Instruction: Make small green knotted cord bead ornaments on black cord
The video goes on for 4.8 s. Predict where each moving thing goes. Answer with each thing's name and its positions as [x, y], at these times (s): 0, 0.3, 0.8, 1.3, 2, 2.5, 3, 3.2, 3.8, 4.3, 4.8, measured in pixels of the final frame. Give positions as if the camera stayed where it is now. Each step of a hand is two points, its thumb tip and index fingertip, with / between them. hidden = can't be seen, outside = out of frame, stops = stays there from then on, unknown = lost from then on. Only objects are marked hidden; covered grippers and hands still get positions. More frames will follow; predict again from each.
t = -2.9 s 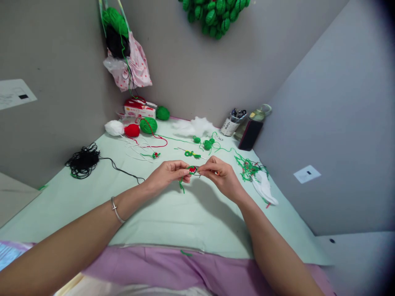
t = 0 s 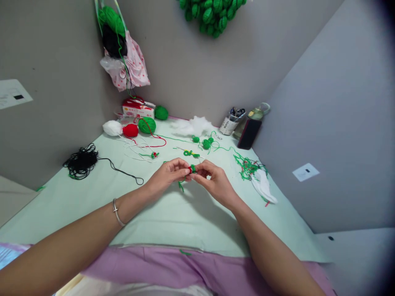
small green and red crocheted ornament: [193, 169] [190, 170] [184, 165] [185, 165] [184, 165] [186, 169] [184, 168] [185, 169] [187, 168] [191, 172] [190, 174]
orange thread snips: [206, 173] [205, 173] [198, 170] [196, 169] [195, 169] [195, 167] [195, 167] [196, 167] [202, 173] hidden hidden
short black yarn piece: hidden hidden [192, 169] hidden hidden hidden hidden hidden [189, 180] stops
left hand: [191, 170]/[189, 170] [192, 172]/[188, 171] [187, 166]/[183, 164] [187, 166]/[184, 163] [188, 168]/[184, 165] [190, 173]/[186, 169] [190, 170]/[187, 168] [189, 171]/[187, 170] [187, 170]/[188, 169] [188, 172]/[191, 171] [188, 175]/[192, 175]
right hand: [192, 174]/[193, 174] [194, 172]/[194, 175] [205, 165]/[198, 156] [199, 171]/[196, 173] [199, 172]/[196, 176] [199, 172]/[196, 177] [198, 173]/[195, 178] [198, 174]/[195, 179] [191, 173]/[192, 175] [192, 171]/[191, 175] [194, 173]/[193, 171]

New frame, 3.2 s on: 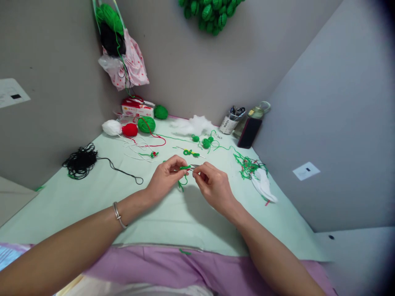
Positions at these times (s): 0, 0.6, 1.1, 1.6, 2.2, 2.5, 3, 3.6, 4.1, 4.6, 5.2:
small green and red crocheted ornament: [185, 169] [187, 168] [190, 171] [190, 173] [187, 170] [186, 171] [185, 168] [173, 158] [182, 163] [190, 168] [187, 167]
orange thread snips: [196, 166] [201, 173] hidden hidden [204, 175] [207, 169] [203, 169] [196, 169] [198, 166] [203, 168] [197, 167]
short black yarn piece: hidden [188, 179] [189, 180] [189, 180] [189, 177] [189, 176] [188, 174] [188, 172] [190, 165] [192, 176] [193, 169]
left hand: [189, 171]/[187, 169] [187, 169]/[188, 169] [188, 172]/[191, 171] [188, 175]/[191, 175] [190, 171]/[187, 170] [191, 171]/[187, 172] [190, 170]/[186, 170] [180, 161]/[174, 160] [186, 165]/[183, 163] [188, 166]/[189, 168] [187, 165]/[187, 167]
right hand: [197, 174]/[195, 179] [191, 173]/[192, 174] [192, 171]/[191, 174] [193, 172]/[192, 171] [193, 174]/[190, 172] [194, 174]/[189, 176] [193, 175]/[185, 176] [202, 180]/[202, 185] [196, 169]/[195, 170] [194, 168]/[195, 169] [202, 167]/[198, 169]

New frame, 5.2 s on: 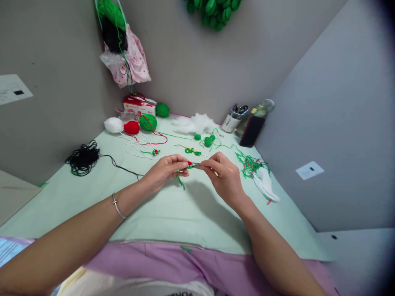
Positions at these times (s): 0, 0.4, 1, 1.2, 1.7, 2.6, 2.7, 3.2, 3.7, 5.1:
small green and red crocheted ornament: [189, 165] [192, 168] [194, 172] [194, 170] [194, 170] [194, 171] [192, 170] [190, 168] [182, 159] [184, 161]
short black yarn piece: [196, 167] hidden hidden hidden hidden hidden hidden hidden [189, 175] [186, 179]
left hand: [189, 163]/[189, 165] [190, 166]/[191, 167] [193, 171]/[195, 171] [193, 171]/[194, 168] [191, 171]/[193, 169] [194, 170]/[192, 169] [193, 169]/[192, 169] [193, 169]/[188, 170] [184, 158]/[178, 159] [185, 161]/[181, 161]
right hand: [205, 165]/[200, 167] [203, 168]/[199, 170] [199, 171]/[198, 172] [201, 167]/[198, 167] [207, 165]/[201, 168] [200, 168]/[196, 166] [197, 171]/[191, 168] [192, 181]/[183, 182] [196, 185]/[198, 189] [197, 166]/[198, 160]

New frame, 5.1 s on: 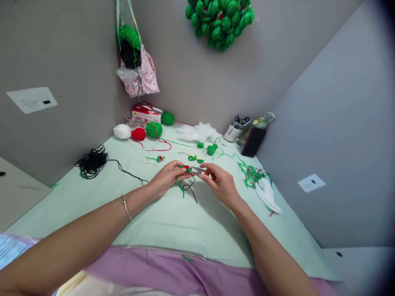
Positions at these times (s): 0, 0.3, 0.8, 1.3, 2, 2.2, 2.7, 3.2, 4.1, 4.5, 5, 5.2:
small green and red crocheted ornament: [188, 169] [188, 170] [188, 172] [189, 174] [189, 174] [189, 174] [188, 175] [190, 176] [195, 178] [196, 176] [191, 174] [182, 160]
orange thread snips: [203, 171] [203, 169] [199, 171] [198, 174] [199, 176] [201, 173] [197, 175] [201, 177] [206, 173] [208, 170] [205, 170] [211, 169]
left hand: [189, 168]/[185, 168] [189, 169]/[185, 170] [189, 169]/[186, 172] [190, 170]/[185, 174] [190, 171]/[185, 175] [190, 171]/[185, 174] [189, 170]/[186, 174] [191, 172]/[188, 176] [194, 175]/[192, 172] [194, 175]/[193, 172] [192, 173]/[191, 172] [183, 160]/[180, 158]
right hand: [200, 174]/[201, 168] [200, 174]/[203, 169] [198, 176]/[200, 172] [196, 177]/[197, 174] [196, 177]/[197, 178] [197, 177]/[198, 173] [195, 179]/[196, 176] [196, 178]/[196, 179] [195, 180]/[197, 181] [197, 178]/[199, 179] [200, 175]/[201, 177] [210, 173]/[210, 170]

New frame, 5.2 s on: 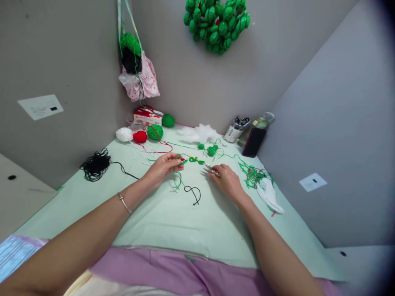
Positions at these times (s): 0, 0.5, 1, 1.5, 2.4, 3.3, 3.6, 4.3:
small green and red crocheted ornament: [183, 161] [172, 161] [174, 168] stops
short black yarn piece: [194, 193] [192, 195] [199, 206] [195, 193] [193, 190] [196, 185] [191, 176] [172, 155]
thin sewing needle: [183, 183] [183, 183] [188, 178] [194, 172] [201, 169] [203, 167] [193, 178] [203, 168]
left hand: [184, 161]/[181, 160] [177, 163]/[180, 161] [187, 168]/[187, 167] [191, 169]/[190, 167] [193, 190]/[198, 188] [197, 181]/[195, 182] [195, 175]/[191, 176] [170, 144]/[167, 147]
right hand: [211, 174]/[211, 171] [196, 192]/[192, 196] [194, 187]/[192, 190] [197, 176]/[196, 175] [202, 172]/[202, 174] [206, 168]/[205, 169] [193, 181]/[194, 183] [205, 171]/[203, 172]

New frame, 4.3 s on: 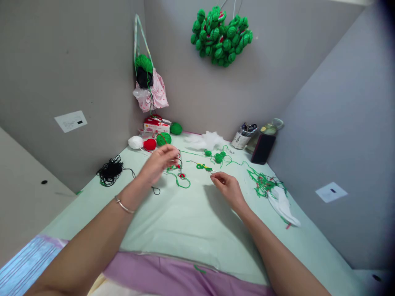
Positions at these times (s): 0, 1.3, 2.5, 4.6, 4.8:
short black yarn piece: [180, 162] [140, 159] stops
thin sewing needle: [210, 175] [207, 183] stops
left hand: [179, 152]/[176, 154] [201, 188]/[201, 191] [194, 183]/[195, 185] [145, 167]/[144, 169] [136, 159]/[133, 158]
right hand: [213, 178]/[211, 180] [211, 177]/[211, 181] [207, 178]/[206, 182] stops

